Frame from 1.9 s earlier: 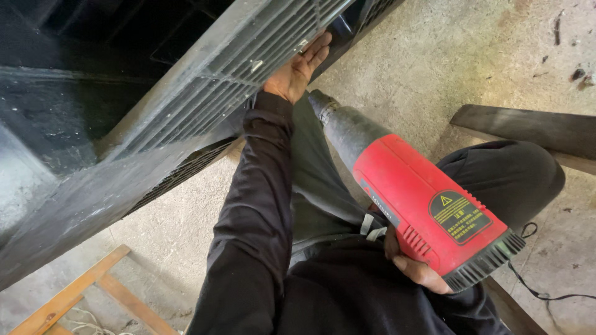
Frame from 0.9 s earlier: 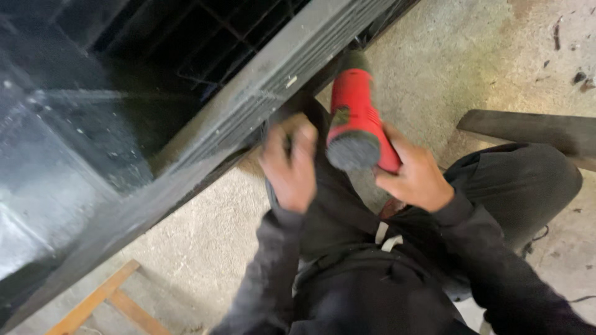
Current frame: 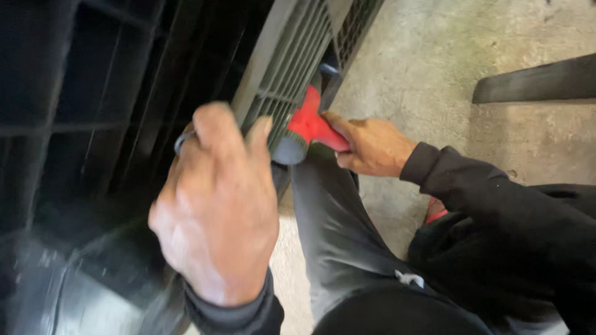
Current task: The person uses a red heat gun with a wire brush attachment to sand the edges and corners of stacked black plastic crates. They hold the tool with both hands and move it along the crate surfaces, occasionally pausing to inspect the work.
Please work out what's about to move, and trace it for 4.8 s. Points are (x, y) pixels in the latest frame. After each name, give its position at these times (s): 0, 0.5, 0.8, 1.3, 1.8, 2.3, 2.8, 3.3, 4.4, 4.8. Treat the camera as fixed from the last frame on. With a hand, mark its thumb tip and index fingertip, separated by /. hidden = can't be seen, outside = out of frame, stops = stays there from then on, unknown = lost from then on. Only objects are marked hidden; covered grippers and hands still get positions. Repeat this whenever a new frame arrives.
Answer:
red heat gun: (310, 124) (302, 123) (305, 123) (308, 119) (311, 112) (313, 109) (311, 110) (320, 118) (315, 101) (316, 96)
left hand: (267, 120)/(214, 127) (259, 131)/(208, 143) (259, 121)/(208, 130) (271, 114)/(217, 112) (278, 104)/(225, 100) (360, 217)/(344, 201) outside/(449, 302) (309, 66)/(249, 11) (276, 47)/(237, 9) (275, 42)/(236, 10)
right hand: (344, 157)/(326, 109) (333, 155)/(316, 106) (342, 154)/(323, 108) (341, 157)/(326, 110) (339, 152)/(328, 101) (336, 147)/(327, 98) (335, 149)/(326, 99) (336, 152)/(326, 101) (333, 137)/(325, 85) (335, 133)/(326, 80)

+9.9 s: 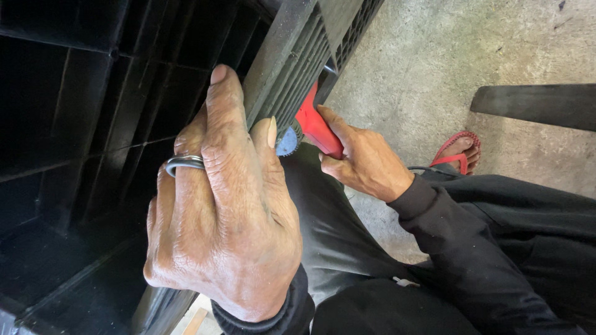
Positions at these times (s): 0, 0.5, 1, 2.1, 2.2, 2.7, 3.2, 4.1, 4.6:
red heat gun: (309, 119) (308, 119) (308, 120) (307, 120) (308, 120) (308, 120) (306, 122) (298, 139) (297, 138)
left hand: (262, 128)/(214, 90) (261, 128)/(213, 86) (262, 130)/(213, 88) (261, 129)/(213, 90) (261, 129)/(213, 91) (264, 132)/(213, 90) (260, 130)/(213, 89) (259, 128)/(232, 128) (259, 126)/(230, 126)
right hand: (326, 162)/(319, 105) (325, 161)/(319, 105) (326, 160)/(319, 106) (325, 162)/(317, 107) (324, 161)/(317, 106) (324, 161)/(318, 106) (327, 163)/(318, 110) (327, 171)/(311, 125) (325, 172)/(310, 124)

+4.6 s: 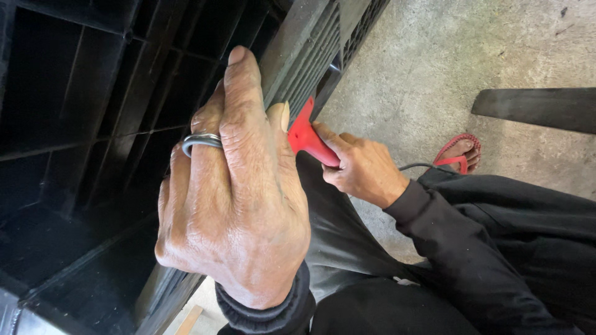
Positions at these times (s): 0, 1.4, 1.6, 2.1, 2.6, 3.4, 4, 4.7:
left hand: (273, 110)/(246, 108) (271, 113)/(229, 69) (273, 116)/(229, 65) (269, 117)/(229, 69) stops

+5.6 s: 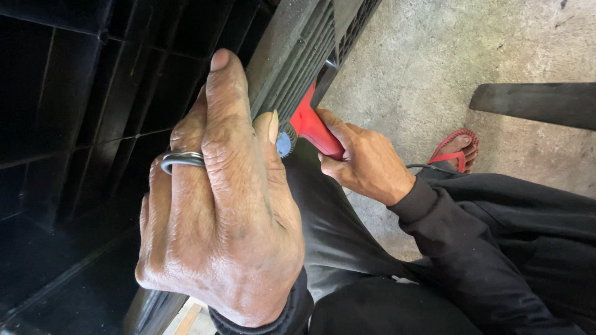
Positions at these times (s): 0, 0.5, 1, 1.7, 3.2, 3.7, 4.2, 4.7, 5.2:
red heat gun: (304, 120) (305, 122) (324, 156) (340, 175) (311, 137) (305, 138) (303, 130) (309, 112) (317, 117)
left hand: (265, 129)/(216, 81) (242, 167)/(193, 124) (275, 277)/(260, 271) (265, 107)/(263, 100) (276, 174)/(275, 164) (238, 279)/(212, 275) (246, 161)/(182, 146) (248, 159)/(185, 135) (306, 210)/(264, 179)
right hand: (326, 160)/(321, 106) (333, 164)/(322, 113) (388, 203)/(360, 143) (416, 206)/(378, 155) (372, 166)/(336, 120) (358, 159)/(326, 118) (353, 154)/(324, 110) (347, 146)/(331, 98) (348, 150)/(328, 103)

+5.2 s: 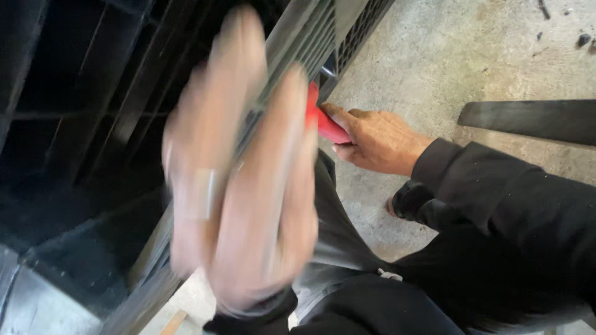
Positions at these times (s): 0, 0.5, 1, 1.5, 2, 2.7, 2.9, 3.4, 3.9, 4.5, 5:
red heat gun: (317, 115) (309, 113) (304, 114) (305, 112) (305, 111) (313, 107) (313, 106) (312, 109) (309, 111) (299, 127) (299, 125)
left hand: (310, 157)/(279, 117) (335, 125)/(341, 113) (323, 118)/(316, 105) (325, 116)/(316, 104) (324, 114)/(317, 104) (335, 112)/(331, 103) (334, 111)/(330, 102) (335, 111)/(334, 107) (329, 114)/(327, 106) (319, 127)/(316, 119) (319, 126)/(315, 117)
right hand: (344, 147)/(327, 103) (345, 153)/(333, 105) (361, 190)/(356, 178) (358, 178)/(359, 170) (357, 177)/(358, 169) (366, 165)/(358, 153) (365, 165)/(355, 153) (364, 166)/(354, 154) (363, 165)/(361, 157) (367, 169)/(359, 161) (366, 169)/(361, 163)

